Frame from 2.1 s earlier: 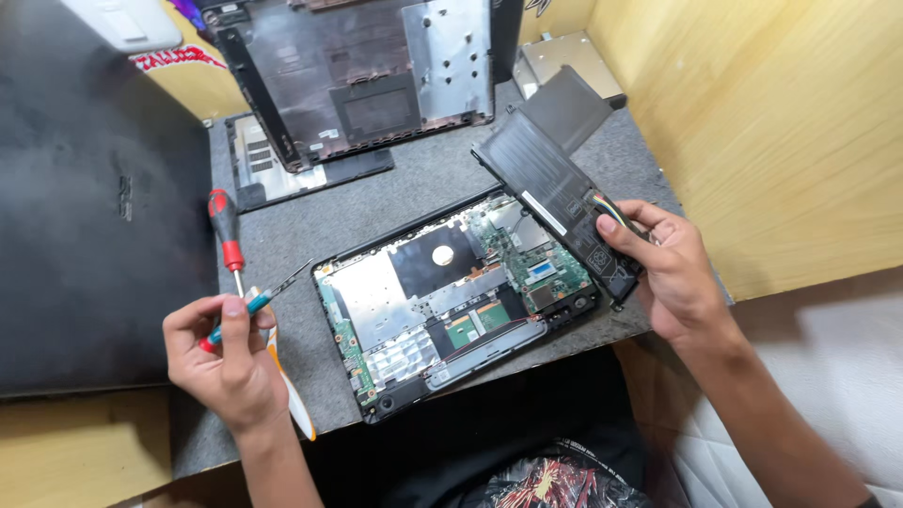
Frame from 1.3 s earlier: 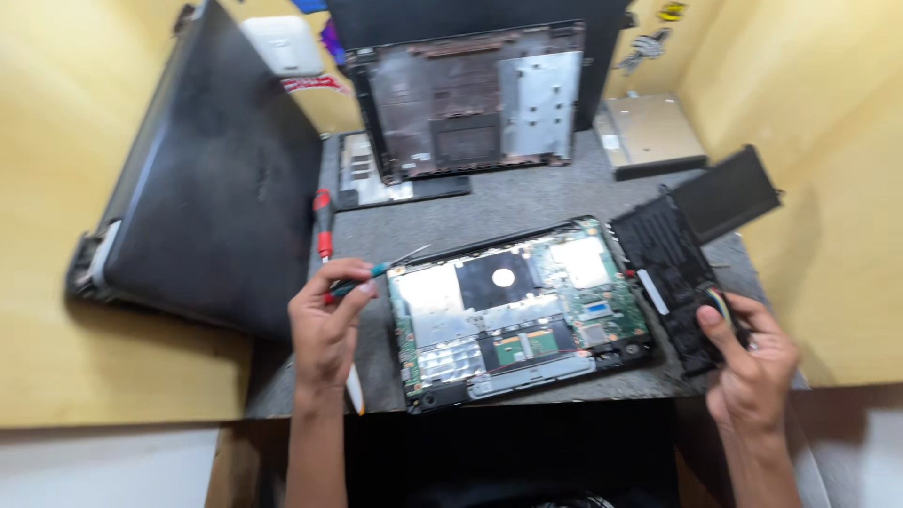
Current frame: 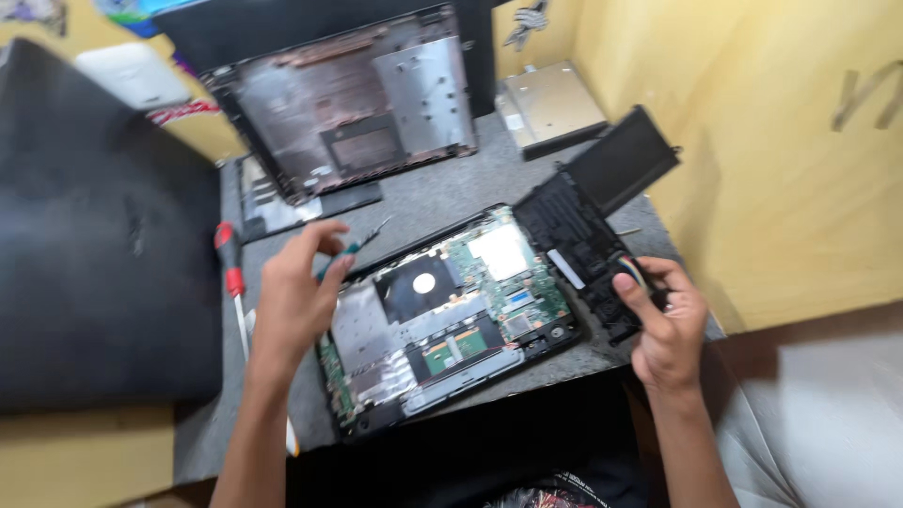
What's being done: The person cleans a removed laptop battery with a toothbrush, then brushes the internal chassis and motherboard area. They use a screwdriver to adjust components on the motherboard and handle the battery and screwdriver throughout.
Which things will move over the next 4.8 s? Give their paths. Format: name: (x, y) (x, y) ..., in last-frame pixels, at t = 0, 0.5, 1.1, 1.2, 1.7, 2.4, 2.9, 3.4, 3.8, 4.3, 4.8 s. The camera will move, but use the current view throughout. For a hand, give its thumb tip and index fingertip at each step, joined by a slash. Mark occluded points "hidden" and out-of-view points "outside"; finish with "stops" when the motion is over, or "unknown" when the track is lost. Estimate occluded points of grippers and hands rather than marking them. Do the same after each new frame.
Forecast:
black L-shaped laptop battery: (586, 233) (568, 241) (452, 342) (432, 342) (543, 313) (539, 326) (518, 360) (517, 356) stops
teal precision screwdriver with red cap: (350, 250) (309, 262) stops
white and orange toothbrush: (291, 430) (291, 430) (291, 430) (291, 430) (291, 430) (351, 355) (406, 378) (407, 361) (402, 354) (450, 375) (413, 278)
left hand: (351, 267)/(346, 237) (331, 288)/(334, 268) (404, 340)/(401, 310) (383, 363)/(369, 321) (380, 461)/(392, 453) (345, 384)/(351, 371) (385, 399)/(393, 406) (390, 394)/(406, 381) (380, 382)/(395, 376) (423, 399)/(441, 386) (458, 322)/(447, 296)
right hand: (623, 284)/(638, 270) (605, 288)/(622, 273) (661, 364)/(564, 277) (599, 386)/(521, 319) (562, 308)/(542, 294) (549, 328)/(541, 285) (528, 369)/(509, 326) (526, 363)/(510, 319) stops

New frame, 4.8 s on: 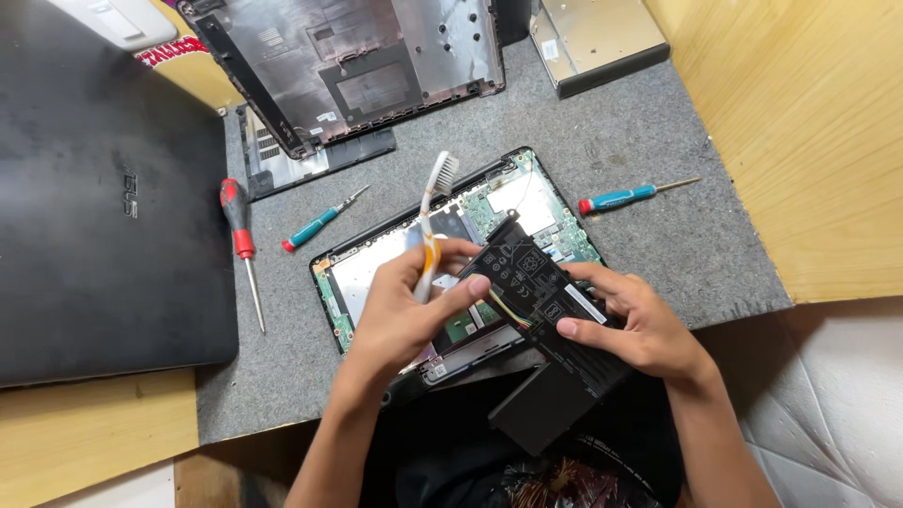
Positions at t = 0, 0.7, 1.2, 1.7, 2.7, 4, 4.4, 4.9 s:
black L-shaped laptop battery: (550, 322) (573, 275) (573, 263) (662, 166) (596, 226) (477, 172) (494, 150) (505, 159)
white and orange toothbrush: (429, 243) (396, 254) (412, 244) (311, 287) (365, 190) (304, 187) (412, 210) (444, 188)
left hand: (483, 290)/(470, 258) (470, 285)/(452, 280) (471, 278)/(450, 281) (341, 298)/(316, 337) (418, 221)/(381, 237) (379, 227)/(332, 236) (426, 224)/(421, 200) (448, 230)/(446, 223)
right hand: (562, 326)/(544, 279) (621, 295)/(632, 214) (615, 280)/(620, 225) (692, 195)/(683, 195) (640, 234)/(647, 199) (500, 166)/(501, 110) (515, 159)/(544, 120) (544, 190)/(587, 171)

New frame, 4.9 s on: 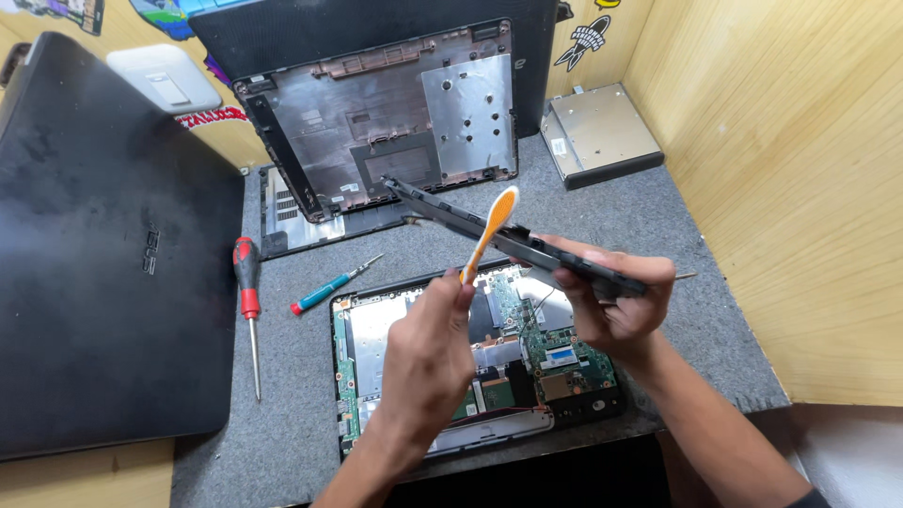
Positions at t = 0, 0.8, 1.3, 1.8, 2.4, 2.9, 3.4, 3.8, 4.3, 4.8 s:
black L-shaped laptop battery: (529, 251) (532, 250) (508, 261) (485, 237) (518, 191) (485, 273) (515, 255) (519, 265) (539, 240) (558, 245)
white and orange toothbrush: (468, 271) (305, 223) (344, 235) (310, 233) (480, 334) (272, 369) (283, 288) (314, 264) (483, 295) (416, 248)
left hand: (469, 311)/(468, 304) (335, 250)/(338, 242) (393, 261)/(394, 266) (337, 242)/(360, 229) (484, 353)/(470, 349) (367, 325)/(314, 345) (394, 290)/(335, 303) (412, 280)/(362, 283) (478, 319)/(477, 327) (415, 270)/(420, 274)
right hand: (563, 281)/(607, 270) (565, 238)/(581, 211) (586, 222)/(521, 210) (571, 219)/(498, 244) (623, 207)/(506, 241) (570, 238)/(517, 199) (558, 253)/(560, 220) (560, 237)/(553, 233) (596, 211)/(585, 206) (613, 218)/(605, 208)

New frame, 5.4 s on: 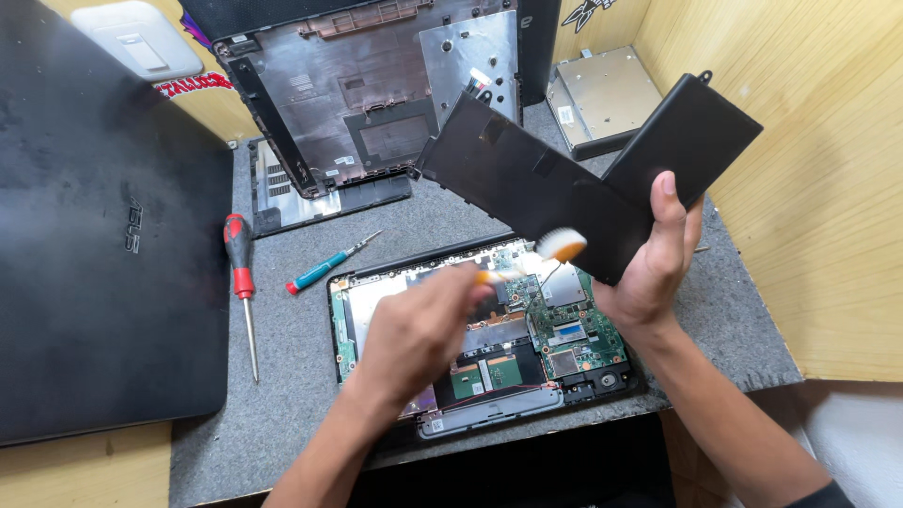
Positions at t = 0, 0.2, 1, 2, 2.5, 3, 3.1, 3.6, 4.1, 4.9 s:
black L-shaped laptop battery: (593, 205) (593, 203) (579, 202) (571, 200) (580, 196) (533, 235) (526, 242) (575, 217) (614, 190) (604, 198)
white and orange toothbrush: (483, 278) (421, 241) (491, 279) (511, 291) (386, 223) (357, 235) (372, 248) (367, 247) (381, 230) (346, 220)
left hand: (485, 299)/(486, 291) (428, 261)/(428, 257) (492, 302)/(494, 291) (499, 307)/(502, 299) (383, 243)/(387, 238) (423, 281)/(391, 229) (427, 290)/(404, 248) (366, 270)/(399, 235) (375, 248)/(388, 232) (347, 242)/(368, 236)
right hand: (655, 184)/(638, 171) (657, 185)/(640, 173) (674, 183)/(651, 166) (650, 168)/(630, 169) (655, 167)/(632, 172) (595, 198)/(581, 193) (588, 205)/(575, 198) (653, 185)/(613, 193) (700, 173)/(653, 167) (689, 177)/(644, 175)

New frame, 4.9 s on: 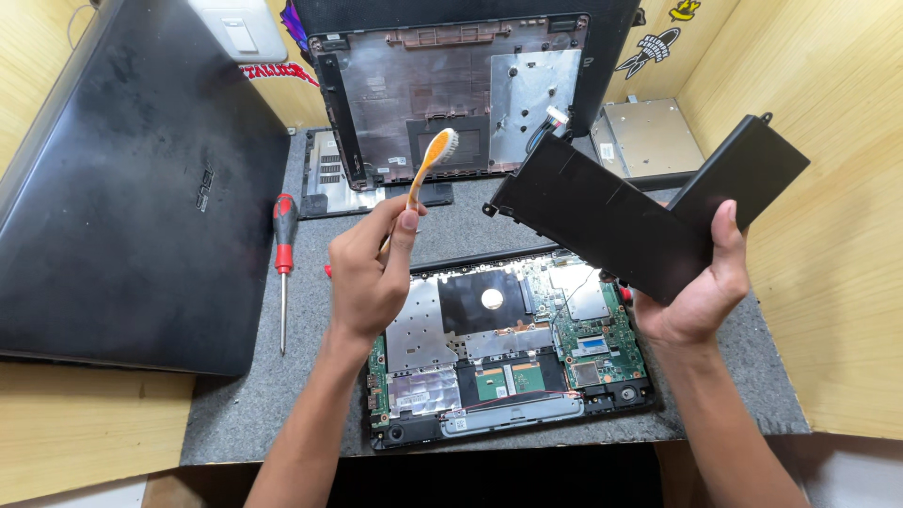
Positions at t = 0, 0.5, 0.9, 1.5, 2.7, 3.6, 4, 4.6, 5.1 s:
black L-shaped laptop battery: (649, 223) (599, 268) (599, 267) (593, 273) (590, 306) (522, 239) (574, 257) (595, 222) (550, 265)
white and orange toothbrush: (412, 205) (416, 214) (411, 231) (417, 237) (420, 258) (400, 326) (452, 305) (466, 269) (457, 282)
left hand: (411, 224)/(427, 224) (465, 270)/(457, 237) (463, 265)/(458, 237) (464, 269)/(470, 237) (472, 280)/(475, 270) (398, 252)/(426, 265) (443, 252)/(468, 250) (514, 292)/(484, 281) (512, 296)/(475, 323)
right hand: (734, 213)/(690, 207) (669, 236)/(644, 229) (666, 251)/(649, 229) (659, 255)/(639, 240) (624, 344)/(595, 296) (646, 243)/(582, 229) (603, 247)/(587, 226) (639, 220)/(641, 204) (592, 258)/(596, 233)

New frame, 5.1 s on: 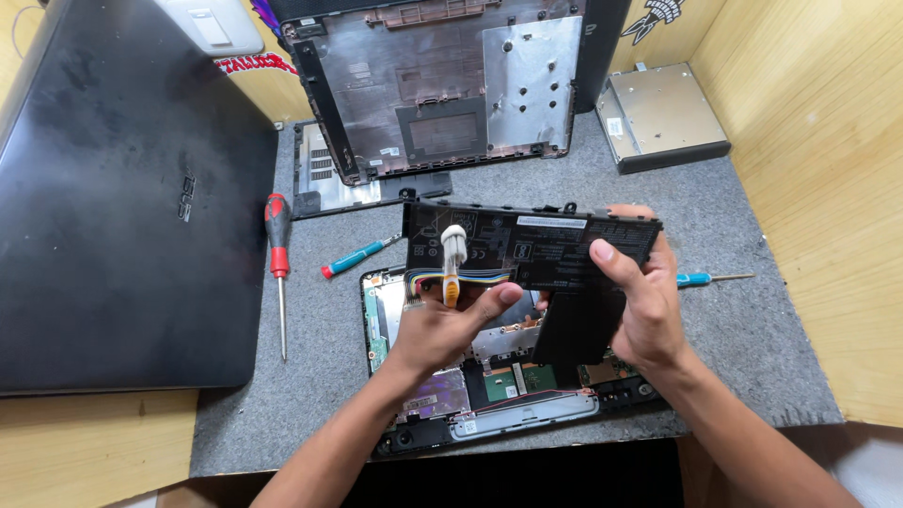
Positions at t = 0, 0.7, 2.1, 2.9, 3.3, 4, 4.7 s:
black L-shaped laptop battery: (550, 265) (537, 276) (568, 267) (587, 247) (580, 237) (576, 238) (598, 220)
white and orange toothbrush: (451, 288) (445, 297) (504, 273) (450, 230) (373, 200) (415, 214) (413, 208)
left hand: (511, 300)/(474, 331) (504, 307)/(498, 325) (501, 282)/(509, 271) (454, 255)/(467, 259) (382, 224)/(409, 233) (409, 237)/(445, 215) (412, 227)/(420, 220)
right hand: (595, 257)/(599, 228) (582, 275)/(593, 247) (617, 290)/(647, 277) (640, 267)/(667, 253) (645, 241)/(656, 223) (633, 230)/(632, 221) (657, 220)/(666, 208)

